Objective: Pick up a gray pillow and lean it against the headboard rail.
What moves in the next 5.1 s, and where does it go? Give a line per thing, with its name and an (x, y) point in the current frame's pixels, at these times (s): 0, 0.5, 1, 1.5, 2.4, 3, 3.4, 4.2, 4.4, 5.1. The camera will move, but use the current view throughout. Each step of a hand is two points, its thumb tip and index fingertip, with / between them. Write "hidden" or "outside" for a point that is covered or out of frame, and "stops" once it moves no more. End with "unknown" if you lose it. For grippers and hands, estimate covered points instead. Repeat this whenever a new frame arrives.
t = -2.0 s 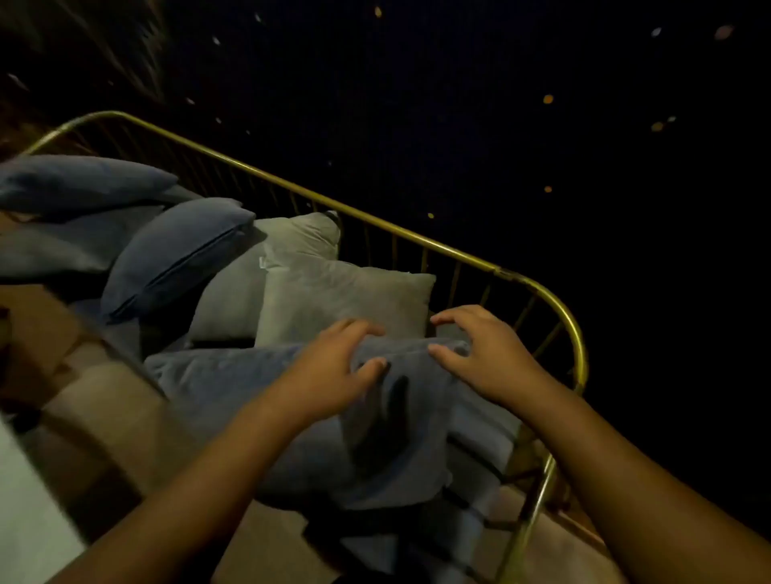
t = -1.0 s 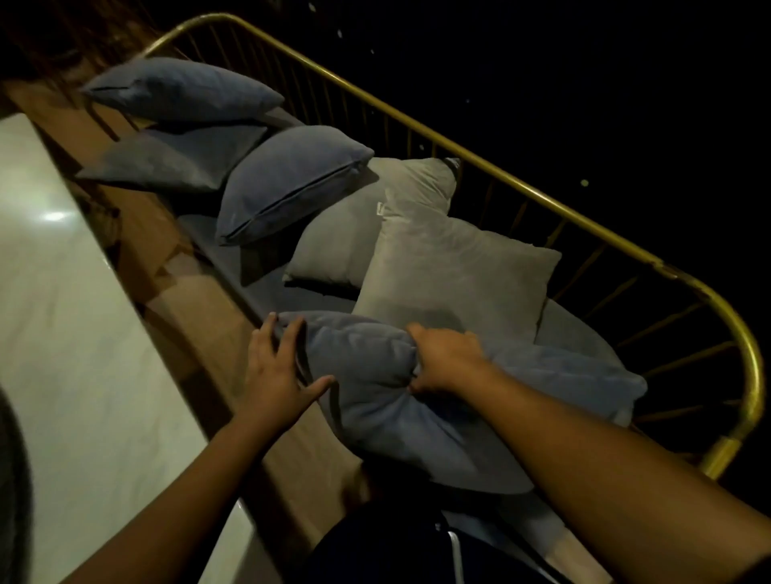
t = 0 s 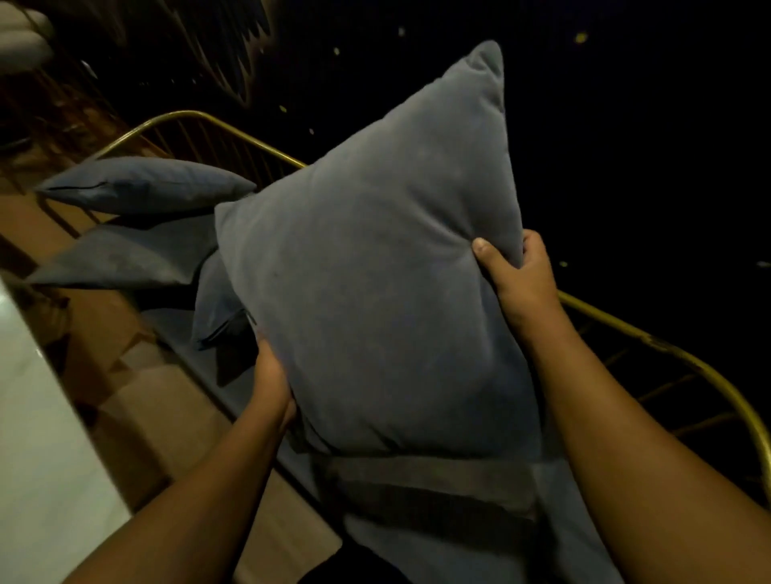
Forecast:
large blue-gray velvet pillow: (385, 289) (328, 291) (329, 287) (311, 290) stops
small light gray cushion: (434, 494) (434, 494) (434, 494) (434, 494) (486, 374) (515, 412) (520, 462) (519, 495) (528, 508) (521, 552)
left hand: (272, 310)/(298, 312) (303, 236)/(285, 227) (358, 263)/(356, 237) (465, 357)/(468, 329) (493, 343)/(478, 324) (512, 360)/(506, 340) (478, 404)/(445, 391) (501, 416)/(462, 401) (506, 459)/(479, 426) (508, 432)/(512, 403)
right hand: (476, 239)/(494, 233) (332, 236)/(394, 212) (405, 278)/(430, 276) (502, 369)/(511, 369) (520, 381)/(531, 396) (582, 438)/(580, 448) (600, 487)/(615, 500) (607, 515)/(668, 541) (622, 542)/(683, 572) (544, 449)/(574, 440)

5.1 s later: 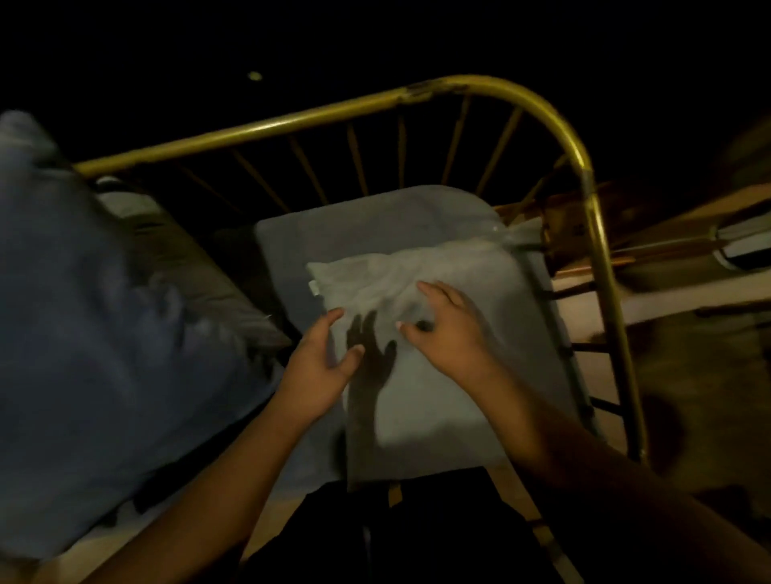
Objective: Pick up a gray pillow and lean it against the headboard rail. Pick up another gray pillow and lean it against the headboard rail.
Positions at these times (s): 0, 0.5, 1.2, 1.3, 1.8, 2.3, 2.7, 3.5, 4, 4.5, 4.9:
large blue-gray velvet pillow: (96, 355) (96, 355) (59, 348) (39, 356) (49, 251) (336, 51) (403, 121) (361, 106) stops
left hand: (359, 343)/(342, 306) outside outside outside outside (244, 166)/(172, 116) (337, 200)/(284, 177) (202, 340)/(194, 322) outside outside outside
right hand: (400, 321)/(420, 278) (63, 337)/(119, 266) (4, 298)/(85, 248) (3, 297)/(87, 249) (108, 222)/(212, 131) (450, 138)/(527, 78) (478, 176)/(524, 136) (265, 306)/(276, 287) (65, 330)/(98, 299) outside/(31, 333) outside

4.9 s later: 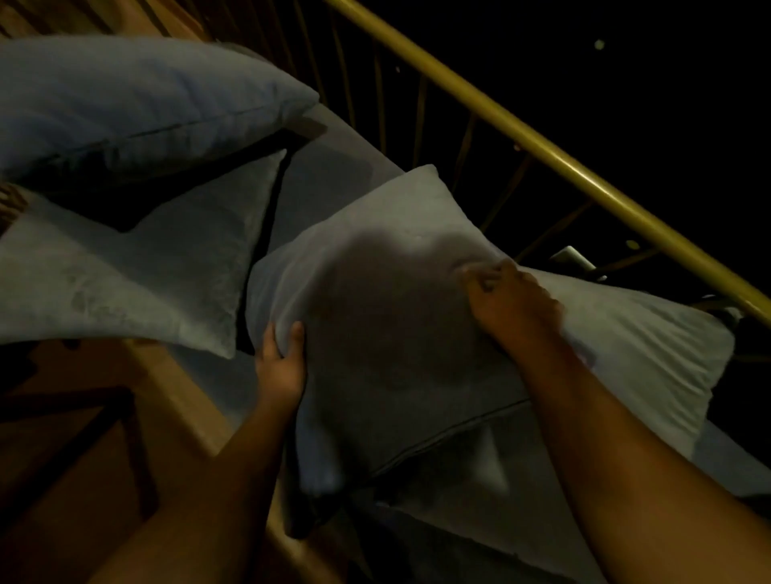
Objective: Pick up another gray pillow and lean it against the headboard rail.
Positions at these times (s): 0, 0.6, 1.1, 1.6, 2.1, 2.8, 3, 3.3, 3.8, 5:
blue-gray velvet pillow with zipper: (398, 337) (396, 348) (463, 460) outside outside outside stops
small pale gray cushion: (614, 379) (614, 379) (614, 379) (614, 379) (614, 379) (614, 379) (614, 379) (614, 379) (564, 400) (462, 454)
left hand: (298, 320)/(272, 322) (274, 335)/(267, 352) (272, 381)/(242, 357) outside unknown
right hand: (468, 268)/(502, 263) (442, 250)/(476, 236) (699, 437)/(715, 363) unknown

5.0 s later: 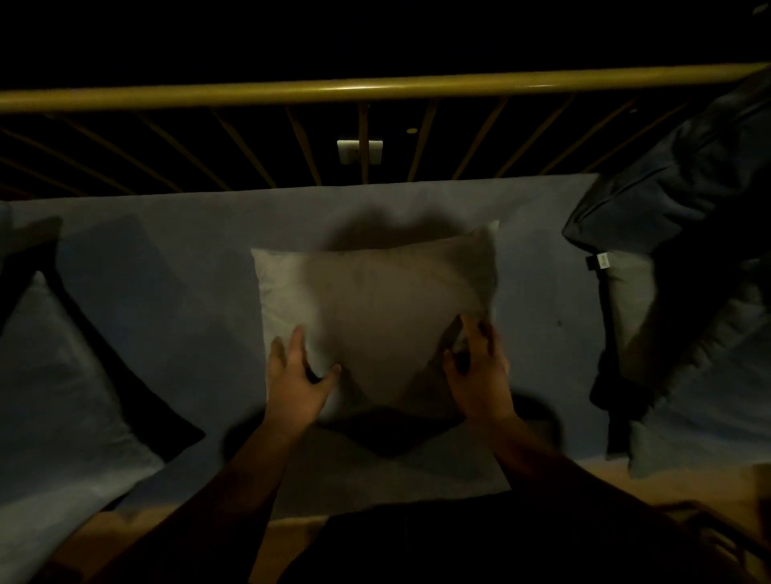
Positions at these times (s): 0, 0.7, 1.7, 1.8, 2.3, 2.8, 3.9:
blue-gray velvet pillow with zipper: (717, 385) (717, 385) outside outside outside (647, 210) (356, 117)
small pale gray cushion: (379, 361) (537, 349) stops
left hand: (343, 364)/(298, 326) (666, 352)/(643, 291) outside outside outside (514, 288)/(337, 188) (272, 233)/(223, 191)
right hand: (444, 354)/(470, 315) (751, 348)/(745, 330) outside outside outside outside (444, 236)/(463, 211)

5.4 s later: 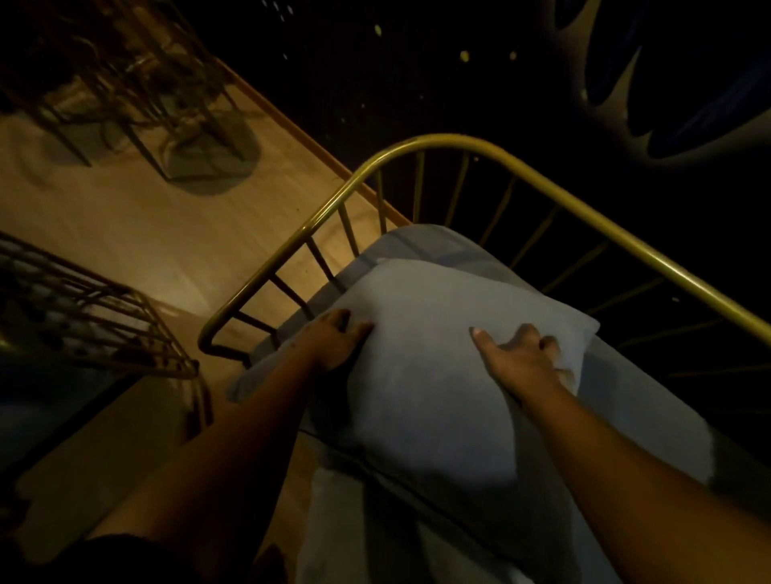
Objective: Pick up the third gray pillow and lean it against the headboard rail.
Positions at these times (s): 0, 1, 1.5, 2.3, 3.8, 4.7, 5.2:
plump blue-gray velvet pillow: (440, 391) (462, 375) (681, 385) outside outside outside outside
small gray velvet cushion: (385, 536) (385, 536) (385, 536) (385, 536) (385, 536) (385, 536) (434, 478)
left hand: (375, 316)/(345, 309) (395, 332)/(357, 314) outside/(709, 431) outside outside (520, 469)/(496, 425) (382, 425)/(345, 403)
right hand: (477, 322)/(527, 323) (621, 371)/(702, 352) unknown

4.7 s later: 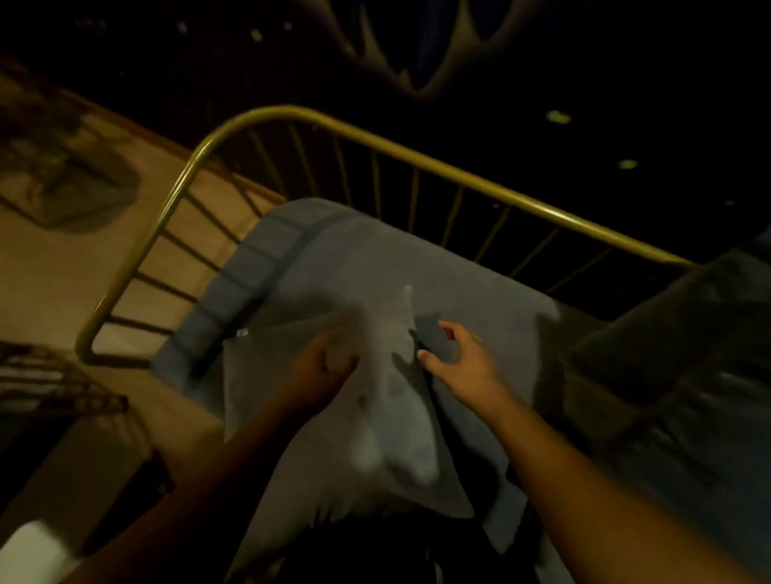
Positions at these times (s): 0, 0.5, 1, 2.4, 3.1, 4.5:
plump blue-gray velvet pillow: (705, 452) (705, 452) (705, 452) (705, 452) (705, 452) (644, 314)
small gray velvet cushion: (343, 421) (329, 404) (314, 369) (261, 316) stops
left hand: (354, 358)/(339, 334) (271, 375)/(239, 370) (237, 339)/(205, 345) (289, 299)/(277, 283) (756, 474)/(744, 403) outside/(690, 299)
right hand: (412, 352)/(433, 327) (356, 360)/(405, 330) (354, 332)/(393, 312) (335, 327)/(345, 321) outside outside

